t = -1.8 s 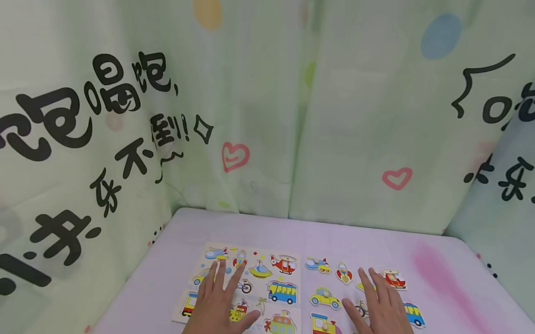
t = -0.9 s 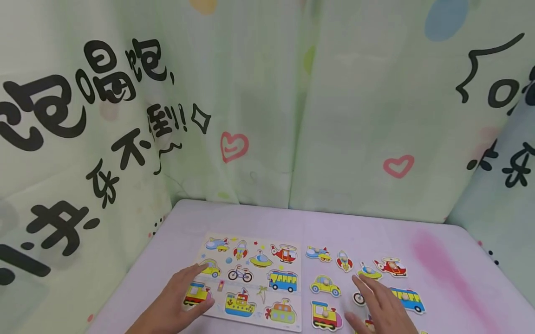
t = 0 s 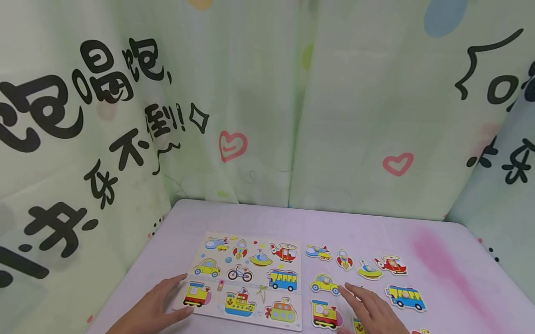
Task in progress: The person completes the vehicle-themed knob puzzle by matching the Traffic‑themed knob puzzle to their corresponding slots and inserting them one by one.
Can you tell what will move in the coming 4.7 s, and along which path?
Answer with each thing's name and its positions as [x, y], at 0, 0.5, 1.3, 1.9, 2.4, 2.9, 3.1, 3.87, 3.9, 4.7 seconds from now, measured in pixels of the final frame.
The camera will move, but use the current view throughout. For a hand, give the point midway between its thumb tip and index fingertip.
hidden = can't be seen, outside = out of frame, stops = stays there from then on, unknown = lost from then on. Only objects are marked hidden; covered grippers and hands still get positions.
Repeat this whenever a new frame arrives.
left hand: [200, 290] [198, 299] stops
right hand: [339, 307] [331, 317] [323, 312] [324, 273] [327, 258] [324, 249] [324, 249] [325, 249] [325, 249] [322, 242]

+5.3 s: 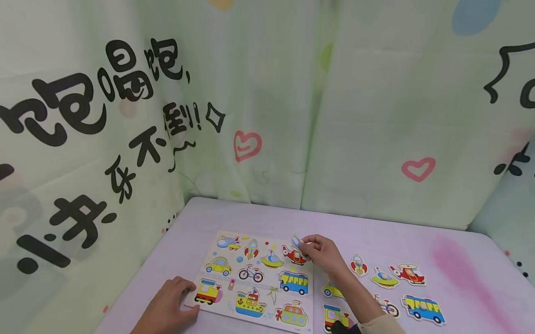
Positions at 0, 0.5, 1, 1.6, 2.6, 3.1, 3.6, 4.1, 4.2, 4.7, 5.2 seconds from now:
blue and yellow airplane puzzle piece: [299, 243] [263, 248] [245, 249] [227, 243] stops
right hand: [307, 242] [271, 247] [254, 249] [238, 242] [236, 240] [236, 240] [237, 236] [256, 237] [261, 237] [286, 244] [307, 249]

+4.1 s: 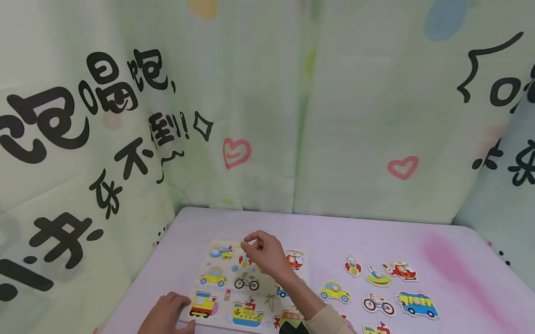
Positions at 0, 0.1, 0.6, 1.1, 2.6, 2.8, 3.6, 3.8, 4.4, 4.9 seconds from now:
right hand: [251, 241] [256, 241] [281, 246] [302, 250] [347, 257] [352, 256] [360, 260] stops

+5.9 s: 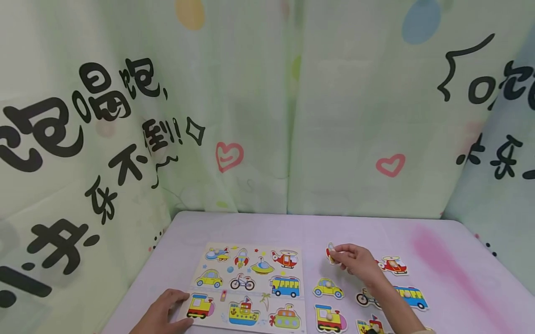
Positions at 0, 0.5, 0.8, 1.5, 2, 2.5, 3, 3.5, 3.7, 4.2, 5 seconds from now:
red and white rocket puzzle piece: [333, 254] [323, 255] [313, 255] [282, 260] [265, 265] [252, 263] [246, 258] [244, 257] [243, 256] [241, 259] [240, 261]
right hand: [337, 249] [327, 250] [317, 251] [287, 256] [271, 262] [259, 259] [254, 255] [253, 252] [252, 253] [251, 254] [250, 257]

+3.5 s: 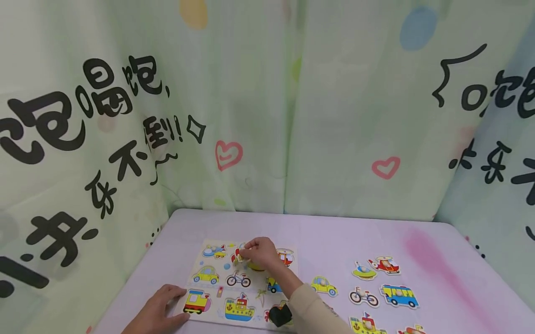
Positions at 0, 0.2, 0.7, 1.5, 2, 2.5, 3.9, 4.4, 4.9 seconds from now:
right hand: [250, 250] [249, 250] [248, 251] [246, 254] [246, 254] [245, 252] [253, 260] [271, 261] [287, 261]

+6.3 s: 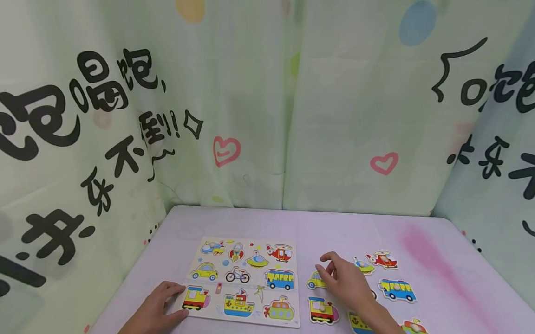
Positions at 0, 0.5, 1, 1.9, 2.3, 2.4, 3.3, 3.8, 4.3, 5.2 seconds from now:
yellow and blue flying saucer puzzle piece: [364, 265] [364, 265] [364, 265] [364, 265] [364, 265] [364, 265] [360, 266] [362, 265] [357, 267] [329, 274]
right hand: [324, 262] [340, 259] [350, 260] [363, 263] [363, 262] [363, 262] [365, 262] [368, 260] [363, 264] [335, 269]

